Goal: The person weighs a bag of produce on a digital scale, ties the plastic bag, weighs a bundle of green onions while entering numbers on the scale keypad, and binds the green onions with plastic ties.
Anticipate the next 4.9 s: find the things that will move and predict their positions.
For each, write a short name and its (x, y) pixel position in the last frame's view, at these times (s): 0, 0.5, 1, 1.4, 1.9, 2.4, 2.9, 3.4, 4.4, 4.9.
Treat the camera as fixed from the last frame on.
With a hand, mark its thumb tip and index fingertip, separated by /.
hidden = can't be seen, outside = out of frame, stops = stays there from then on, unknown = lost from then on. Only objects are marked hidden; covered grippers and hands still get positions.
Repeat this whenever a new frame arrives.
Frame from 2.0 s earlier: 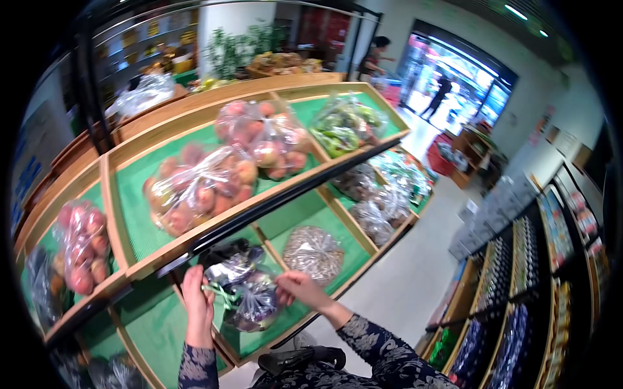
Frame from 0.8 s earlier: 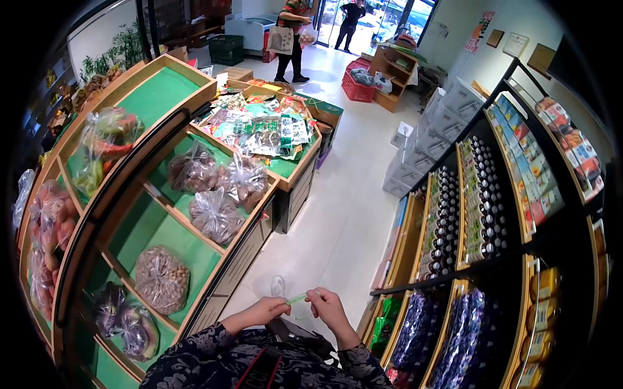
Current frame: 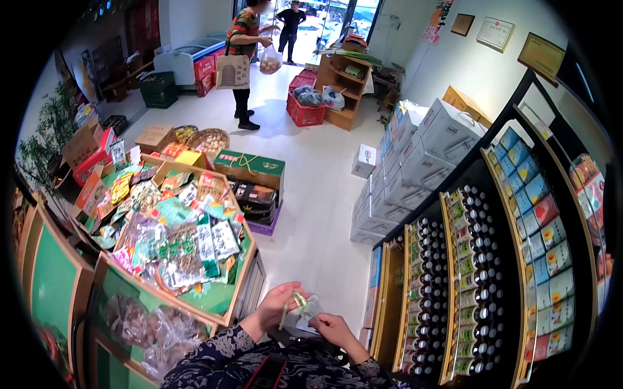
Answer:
light green plastic ties: (295, 302) (265, 212) (291, 109) (313, 96) (319, 81) (356, 63) (369, 63) (382, 63) (385, 53) (376, 49)
left hand: (293, 287)/(300, 284) (250, 192)/(254, 189) (290, 98)/(291, 98) (307, 89)/(308, 89) (314, 76)/(315, 75) (356, 59)/(357, 60) (370, 63)/(370, 63) (384, 63)/(385, 64) (385, 53)/(386, 54) (376, 49)/(376, 50)
right hand: (312, 319)/(311, 323) (331, 150)/(330, 155) (349, 95)/(348, 98) (356, 84)/(355, 86) (351, 67)/(350, 69) (369, 61)/(367, 62) (375, 59)/(372, 62) (388, 62)/(387, 64) (392, 51)/(386, 52) (382, 47)/(377, 47)

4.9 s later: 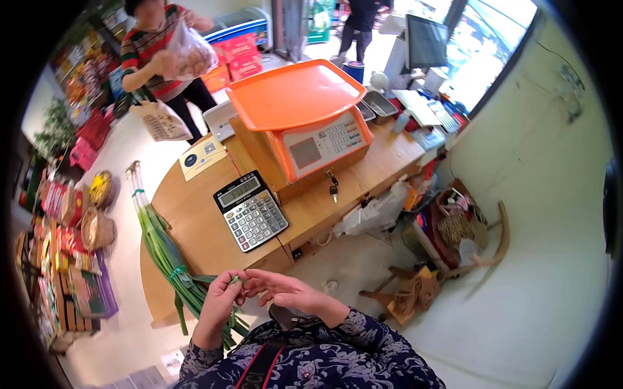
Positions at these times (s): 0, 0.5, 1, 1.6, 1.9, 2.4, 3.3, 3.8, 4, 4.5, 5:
light green plastic ties: (235, 282) (243, 265) (169, 135) (272, 8) (303, 1) (286, 10) (287, 25) (285, 22) (282, 32) (278, 34) (263, 57)
clear plastic bag of eggs: (190, 56) (190, 56) (190, 56) (296, 30) (309, 43) (307, 49) (320, 53) (315, 60) stops
left hand: (241, 279)/(246, 277) (253, 260)/(252, 254) (159, 92)/(173, 93) outside outside outside outside outside outside (310, 10)/(306, 15) (291, 8)/(288, 18)
right hand: (278, 298)/(251, 274) (312, 250)/(278, 237) (314, 15)/(304, 27) outside outside outside outside outside outside (315, 1)/(311, 9) (322, 5)/(329, 6)

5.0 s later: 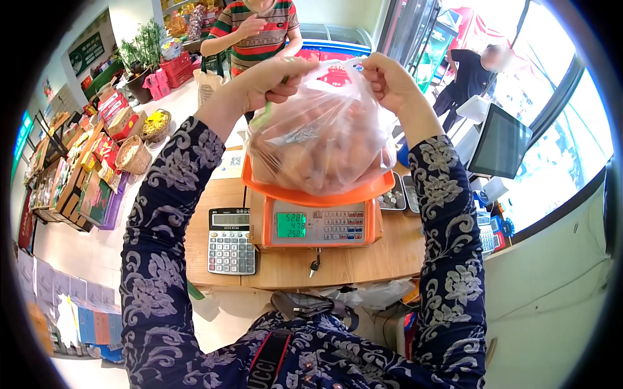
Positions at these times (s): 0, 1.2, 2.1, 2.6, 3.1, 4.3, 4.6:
light green plastic ties: (261, 117) (272, 108) (264, 102) (327, 66) (301, 74) (204, 191) (242, 284)
left hand: (314, 59)/(310, 71) (317, 79)/(323, 64) (321, 72)/(320, 68) (350, 79)/(341, 79) (311, 79)/(297, 78) (193, 146)/(201, 145) (228, 245)/(229, 247)
right hand: (365, 61)/(374, 66) (345, 64)/(343, 73) (346, 67)/(354, 78) (344, 64)/(350, 76) (358, 80)/(360, 87) (437, 189)/(427, 186) (372, 275)/(363, 270)

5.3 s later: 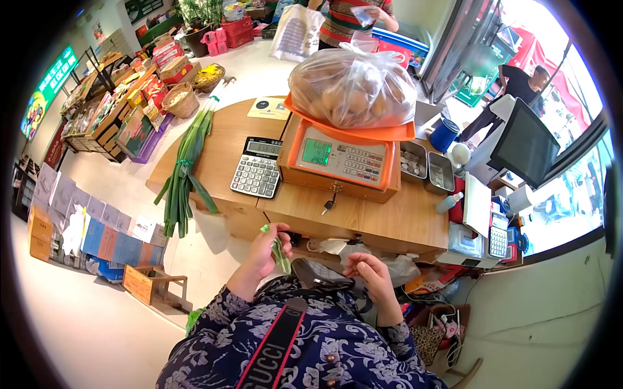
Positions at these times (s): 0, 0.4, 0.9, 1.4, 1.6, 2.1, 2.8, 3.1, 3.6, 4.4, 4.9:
light green plastic ties: (277, 251) (238, 231) (210, 213) (222, 224) (207, 216) (200, 217) (206, 193) (212, 199) (220, 209) (192, 195) (203, 185)
left hand: (272, 225)/(284, 228) (232, 204)/(245, 210) (206, 192)/(215, 195) (220, 200)/(227, 206) (214, 201)/(216, 203) (206, 206)/(209, 207) (213, 194)/(215, 192) (171, 180)/(167, 175) (229, 211)/(229, 207) (202, 197)/(205, 194) (215, 183)/(221, 185)
right hand: (361, 264)/(352, 257) (308, 243)/(299, 236) (262, 226)/(258, 222) (277, 227)/(272, 223) (283, 228)/(277, 225) (275, 221)/(270, 220) (286, 227)/(281, 223) (280, 221)/(275, 219) (291, 224)/(284, 223) (261, 206)/(258, 205) (312, 157)/(308, 153)

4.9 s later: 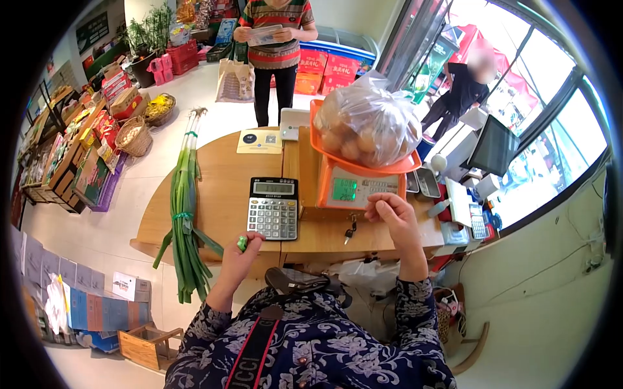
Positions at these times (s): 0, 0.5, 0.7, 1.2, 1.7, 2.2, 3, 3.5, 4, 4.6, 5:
light green plastic ties: (241, 243) (321, 186) (338, 185) (347, 180) (345, 178) (343, 175) hidden hidden hidden hidden hidden
clear plastic bag of eggs: (367, 124) (365, 126) (359, 128) (359, 127) (361, 125) (366, 115) (247, 123) (218, 161) (221, 171) (223, 174) (223, 177)
left hand: (258, 238)/(262, 240) (317, 154)/(323, 150) (332, 155)/(338, 153) (338, 152)/(345, 152) (338, 152)/(345, 153) (329, 148)/(342, 147) (187, 208)/(174, 205) (168, 219)/(155, 207) stops
right hand: (380, 203)/(371, 198) (402, 101)/(400, 92) (388, 103)/(385, 93) (382, 89)/(381, 92) (380, 72)/(387, 84) (384, 54)/(391, 68) (217, 59)/(237, 67) (189, 118)/(202, 121) (193, 130)/(205, 134) (196, 131)/(206, 136) (199, 137)/(209, 142)

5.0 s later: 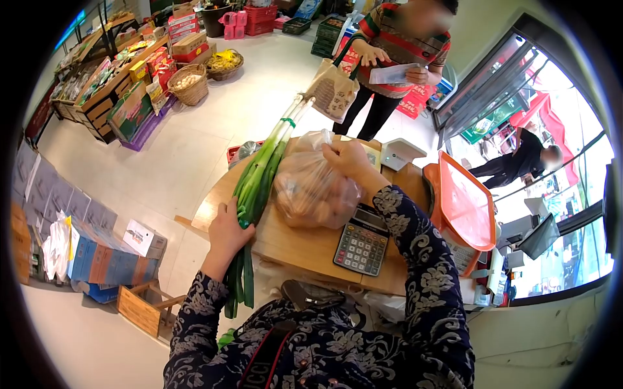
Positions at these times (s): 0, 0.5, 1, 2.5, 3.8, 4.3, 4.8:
light green plastic ties: hidden hidden hidden (363, 326) (326, 297) stops
bundle of green onions: (253, 190) (254, 191) (254, 191) (248, 209) stops
left hand: (250, 226)/(235, 198) (254, 228)/(238, 200) (252, 223)/(237, 202) (370, 311)/(371, 310) (334, 284)/(337, 284) stops
right hand: (326, 148)/(332, 156) (319, 161)/(329, 162) (331, 171)/(337, 153) (437, 321)/(437, 316) (383, 307)/(391, 289) stops

